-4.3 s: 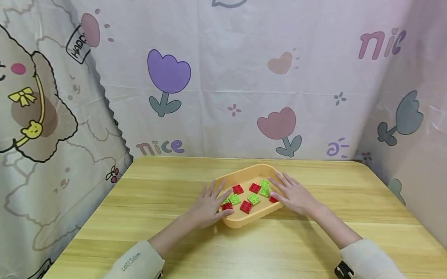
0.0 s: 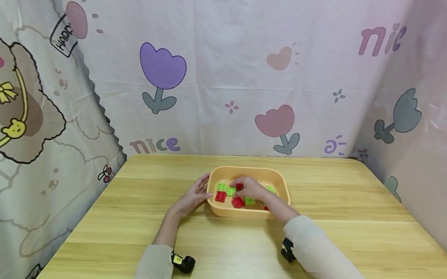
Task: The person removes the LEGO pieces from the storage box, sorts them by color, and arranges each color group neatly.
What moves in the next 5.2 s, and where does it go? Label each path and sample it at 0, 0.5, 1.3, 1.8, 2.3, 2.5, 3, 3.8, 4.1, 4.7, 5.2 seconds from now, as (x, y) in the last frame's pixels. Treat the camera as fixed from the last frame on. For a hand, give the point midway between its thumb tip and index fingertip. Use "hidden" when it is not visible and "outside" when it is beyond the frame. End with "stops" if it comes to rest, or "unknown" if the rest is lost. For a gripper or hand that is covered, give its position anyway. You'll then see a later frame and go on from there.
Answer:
green LEGO brick: (231, 191) (231, 191) (232, 187) (232, 186) (233, 187) (233, 189) (227, 203) (216, 223) (215, 228) (215, 232) (214, 234)
right hand: (227, 193) (227, 193) (228, 189) (227, 187) (228, 189) (228, 192) (222, 206) (212, 226) (210, 231) (210, 235) (209, 237)

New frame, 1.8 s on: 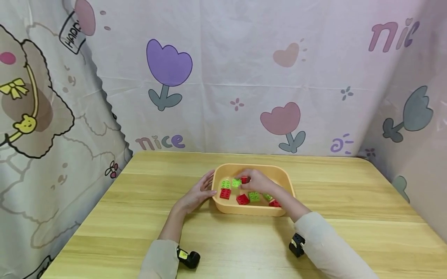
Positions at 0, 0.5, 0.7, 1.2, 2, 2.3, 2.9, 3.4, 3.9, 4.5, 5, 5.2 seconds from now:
green LEGO brick: (237, 184) (238, 184) (238, 187) (232, 200) (221, 220) (220, 224) (219, 229) stops
right hand: (232, 185) (233, 187) (233, 190) (227, 203) (217, 223) (215, 228) (214, 232) (214, 233) (214, 233) (214, 231) (218, 218) (221, 203)

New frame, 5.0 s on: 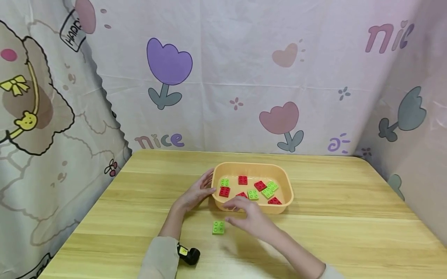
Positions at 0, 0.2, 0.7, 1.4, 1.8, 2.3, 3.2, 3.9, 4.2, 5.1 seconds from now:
green LEGO brick: (225, 183) (225, 183) (225, 183) (225, 183) (224, 183) (225, 182) (225, 183) (225, 181) (225, 180) (232, 189)
right hand: (218, 215) (222, 201) (222, 177) (221, 177) (221, 181) (221, 183) (222, 185) (221, 182) (221, 182) (228, 191)

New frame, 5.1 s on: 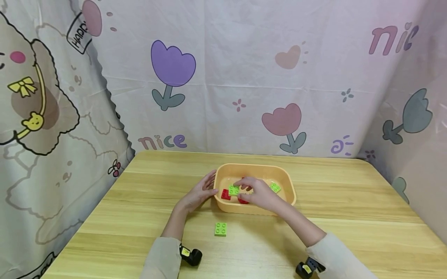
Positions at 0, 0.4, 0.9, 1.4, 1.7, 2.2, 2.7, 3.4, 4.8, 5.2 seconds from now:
green LEGO brick: (234, 191) (235, 197) (237, 213) (239, 223) (239, 227) stops
right hand: (231, 193) (232, 200) (234, 217) (237, 227) (237, 230) (236, 232) (236, 233) (235, 232) (249, 191) (250, 196)

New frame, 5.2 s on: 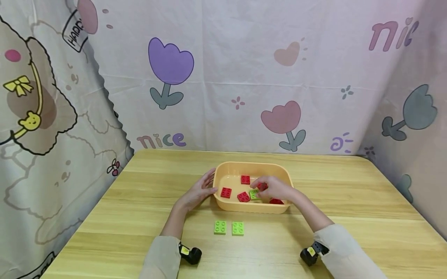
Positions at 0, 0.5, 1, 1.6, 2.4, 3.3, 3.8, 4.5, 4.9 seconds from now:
green LEGO brick: (254, 195) (254, 194) (254, 193) (254, 190) (257, 189) (259, 208) (260, 218) (256, 226) (255, 228)
right hand: (250, 194) (250, 196) (249, 196) (250, 192) (252, 192) (254, 211) (254, 221) (250, 229) (249, 232)

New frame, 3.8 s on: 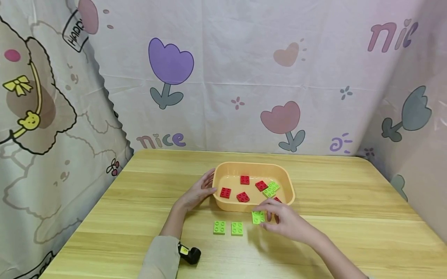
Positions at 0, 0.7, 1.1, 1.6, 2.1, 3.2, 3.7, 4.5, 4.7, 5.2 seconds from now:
green LEGO brick: (258, 218) (255, 226) stops
green LEGO brick: (269, 193) (269, 193) (269, 193) (269, 193) (269, 193) (269, 193) (269, 193) (266, 196) (261, 196) (253, 193)
right hand: (253, 221) (249, 229) (248, 232) (248, 232) (249, 232) (252, 227) (254, 199) (251, 188) (246, 190) (247, 188)

